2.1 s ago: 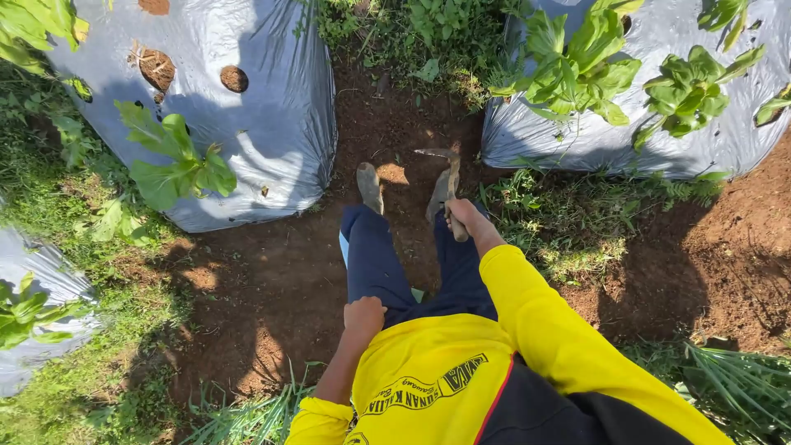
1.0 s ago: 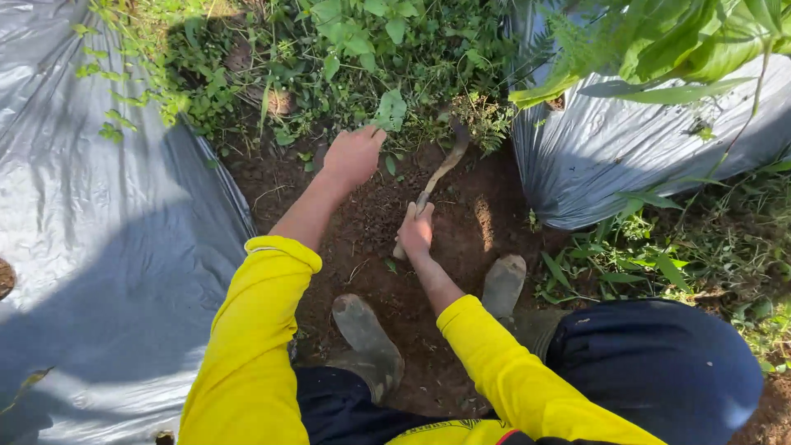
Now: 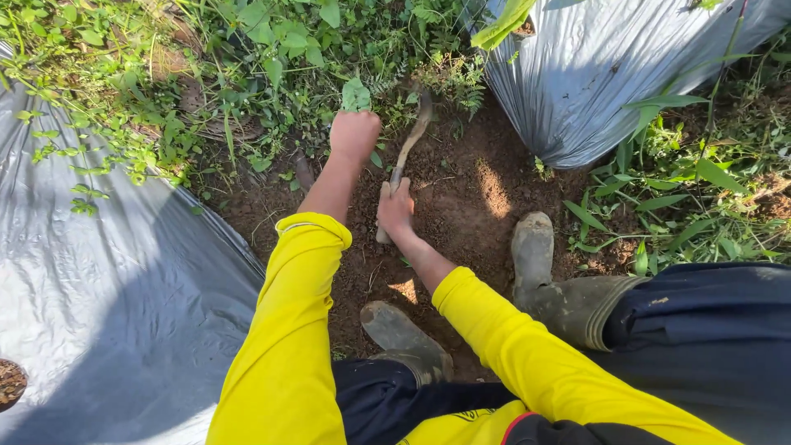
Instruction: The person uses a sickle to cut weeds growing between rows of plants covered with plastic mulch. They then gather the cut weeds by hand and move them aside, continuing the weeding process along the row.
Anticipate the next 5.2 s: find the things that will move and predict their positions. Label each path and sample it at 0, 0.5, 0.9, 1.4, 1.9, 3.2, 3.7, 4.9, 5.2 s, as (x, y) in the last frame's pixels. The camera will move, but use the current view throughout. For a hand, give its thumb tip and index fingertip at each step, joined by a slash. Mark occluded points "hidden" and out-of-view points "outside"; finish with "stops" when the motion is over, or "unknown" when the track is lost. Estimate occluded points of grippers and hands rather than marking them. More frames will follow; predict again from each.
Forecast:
curved sickle with wooden handle: (407, 151) (392, 165) (392, 168) (422, 162) (399, 161) (361, 192) (362, 174) (409, 150) (419, 137)
left hand: (368, 128)/(367, 133) (360, 127)/(361, 136) (356, 125)/(359, 133) (353, 125)/(355, 132) (347, 123)/(350, 130) (333, 124)/(334, 131) (328, 126)/(332, 131) (336, 129)/(335, 122) (349, 128)/(342, 121)
right hand: (390, 183)/(395, 186) (378, 199)/(389, 198) (379, 202)/(386, 204) (395, 193)/(400, 194) (375, 188)/(378, 190) (351, 231)/(353, 232) (348, 210)/(359, 204) (382, 178)/(397, 175) (390, 165)/(404, 164)

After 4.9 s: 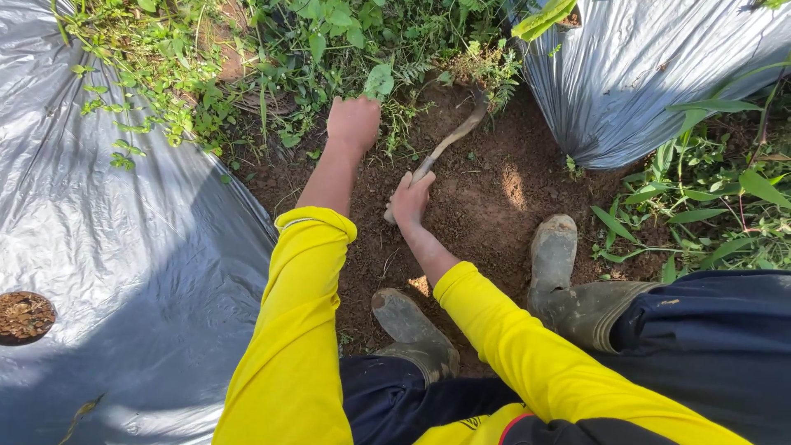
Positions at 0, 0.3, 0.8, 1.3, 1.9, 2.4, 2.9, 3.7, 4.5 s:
curved sickle with wooden handle: (442, 147) (454, 135) (432, 148) (459, 143) (426, 164) (392, 168) (400, 164) (383, 175) (363, 192)
left hand: (371, 120)/(371, 113) (385, 119)/(378, 112) (380, 115)/(378, 118) (371, 120)/(371, 125) (371, 117)/(368, 124) (353, 126)/(349, 134) (335, 134)/(333, 145) (320, 134)/(320, 137) (311, 141)/(310, 153)
right hand: (412, 173)/(427, 171) (422, 160)/(436, 161) (409, 189)/(419, 185) (430, 168)/(445, 167) (405, 197)/(414, 193) (379, 204)/(385, 201) (387, 203)/(393, 201) (368, 215)/(375, 213) (355, 232)/(361, 231)

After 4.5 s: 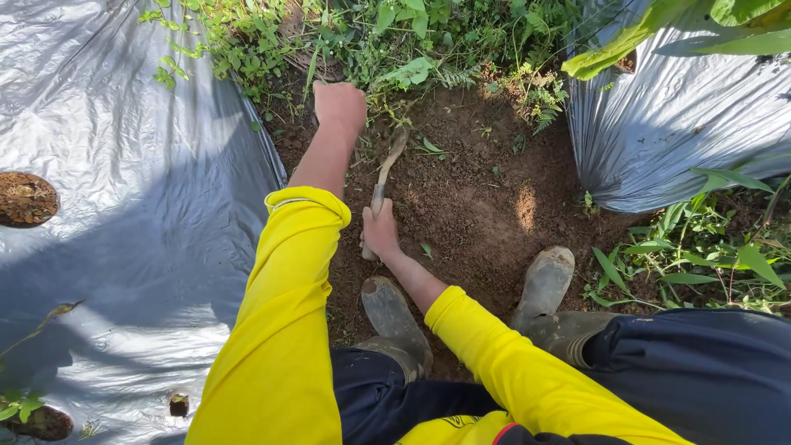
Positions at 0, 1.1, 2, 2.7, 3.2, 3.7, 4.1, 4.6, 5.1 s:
curved sickle with wooden handle: (384, 172) (398, 144) (429, 124) (427, 111) (431, 97) (429, 105) (434, 104) (444, 88) (439, 74)
bunch of leafy green weeds: (400, 17) (400, 17) (400, 17) (400, 17) (400, 17) (383, 48) (388, 50) (384, 50) (390, 53)
left hand: (350, 109)/(345, 120) (345, 121)/(339, 128) (341, 109)/(337, 107) (351, 107)/(345, 98) (392, 72)/(407, 28) (378, 69)/(378, 50) (381, 73)/(387, 55) (382, 70)/(383, 61) (382, 73)/(389, 55)
right hand: (367, 208)/(372, 209) (380, 175)/(388, 170) (412, 147)/(422, 142) (418, 136)/(426, 131) (417, 115)/(417, 130) (422, 123)/(422, 135) (425, 125)/(430, 136) (432, 120)/(439, 125) (425, 114)/(429, 117)

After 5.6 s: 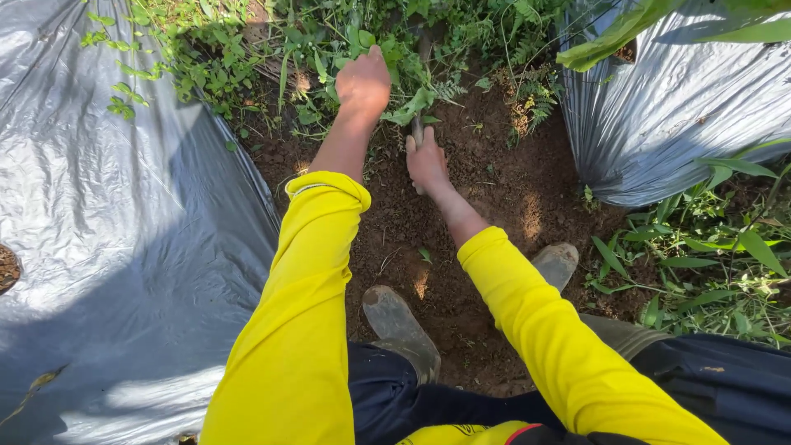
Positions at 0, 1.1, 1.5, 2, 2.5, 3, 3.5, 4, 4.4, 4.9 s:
curved sickle with wooden handle: (420, 99) (425, 143) (427, 151) (426, 167) (439, 157) (458, 153) (453, 149) (448, 139) (405, 149) (387, 155)
bunch of leafy green weeds: (373, 54) (352, 132) (350, 125) (379, 129) (377, 133) (395, 148) (395, 148) (395, 148) (395, 148) (347, 135)
left hand: (365, 72)/(372, 60) (327, 165)/(333, 164) (312, 119)/(314, 122) (376, 123)/(383, 102) (341, 122)/(338, 92) (363, 152)/(373, 114) (383, 142)/(368, 106) (370, 129)/(352, 104) (333, 107)/(331, 112) (322, 131)/(324, 146)
right hand: (411, 138)/(418, 142) (416, 188)/(423, 188) (416, 191)/(422, 196) (417, 205)/(423, 209) (414, 201)/(420, 201) (421, 183)/(424, 189) (419, 181)/(422, 185) (419, 168)/(422, 175) (392, 190)/(398, 194) (381, 199)/(386, 202)

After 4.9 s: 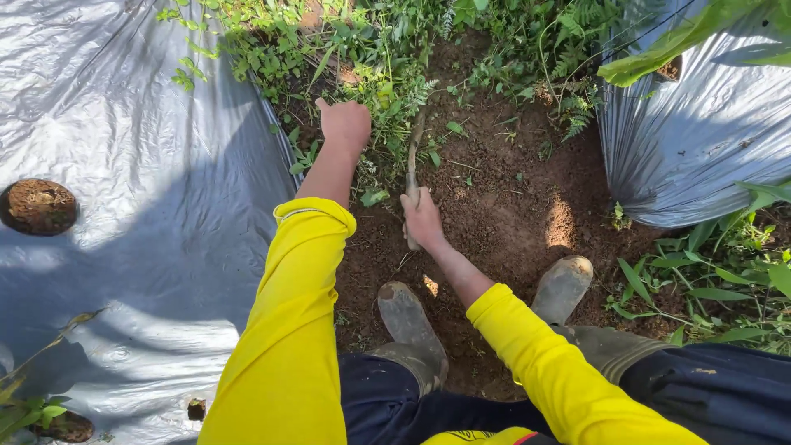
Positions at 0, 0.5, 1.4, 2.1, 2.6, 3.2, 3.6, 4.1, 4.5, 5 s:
curved sickle with wooden handle: (413, 153) (425, 136) outside (445, 84) outside (417, 19) (456, 62) outside outside (435, 25)
dried brown fibrous plant sheath: hidden hidden outside outside (330, 11) (337, 11) (340, 8) (326, 14) (326, 14) (338, 16)
left hand: (354, 125)/(355, 139) (356, 117)/(374, 88) (330, 132)/(314, 104) (317, 119)/(307, 101) (336, 118)/(319, 98) (325, 117)/(309, 115) (347, 103)/(332, 88) (329, 114)/(319, 102) (327, 119)/(315, 108) (330, 118)/(323, 116)
right hand: (403, 195)/(408, 199) (419, 172)/(418, 179) outside (476, 130)/(490, 134) (421, 7)/(431, 4) (441, 75)/(456, 55) (490, 119)/(502, 115) outside (400, 28)/(402, 8) (457, 86)/(471, 78)

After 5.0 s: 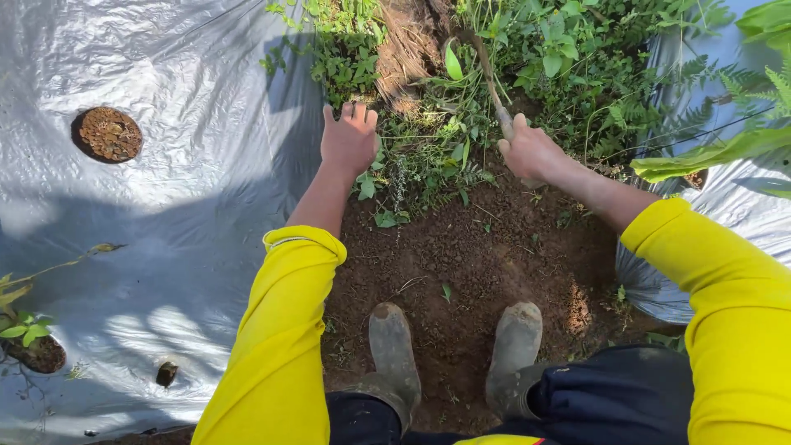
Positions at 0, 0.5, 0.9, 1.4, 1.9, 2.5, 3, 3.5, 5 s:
curved sickle with wooden handle: (491, 84) (500, 51) (496, 60) (518, 170) (453, 42) (498, 143) (533, 124) (495, 155) (529, 157)
dried brown fibrous plant sheath: (410, 52) (412, 51) (417, 55) (424, 82) (413, 82) (423, 110) (441, 130) (440, 146) (457, 178)
left hand: (372, 135)/(366, 132) (388, 130)/(373, 126) (376, 136)/(362, 132) (369, 135)/(363, 131) (357, 152)/(365, 129) (353, 145)/(367, 131) (359, 138)/(376, 122) (349, 144)/(365, 125) (381, 146)/(394, 153)
right hand: (496, 140)/(509, 137) (507, 109)/(519, 109) (502, 118)/(520, 101) (538, 225)/(547, 224) (478, 88)/(490, 84) (533, 210)/(542, 208) (552, 192)/(570, 192) (520, 205)/(530, 206) (553, 212)/(568, 213)

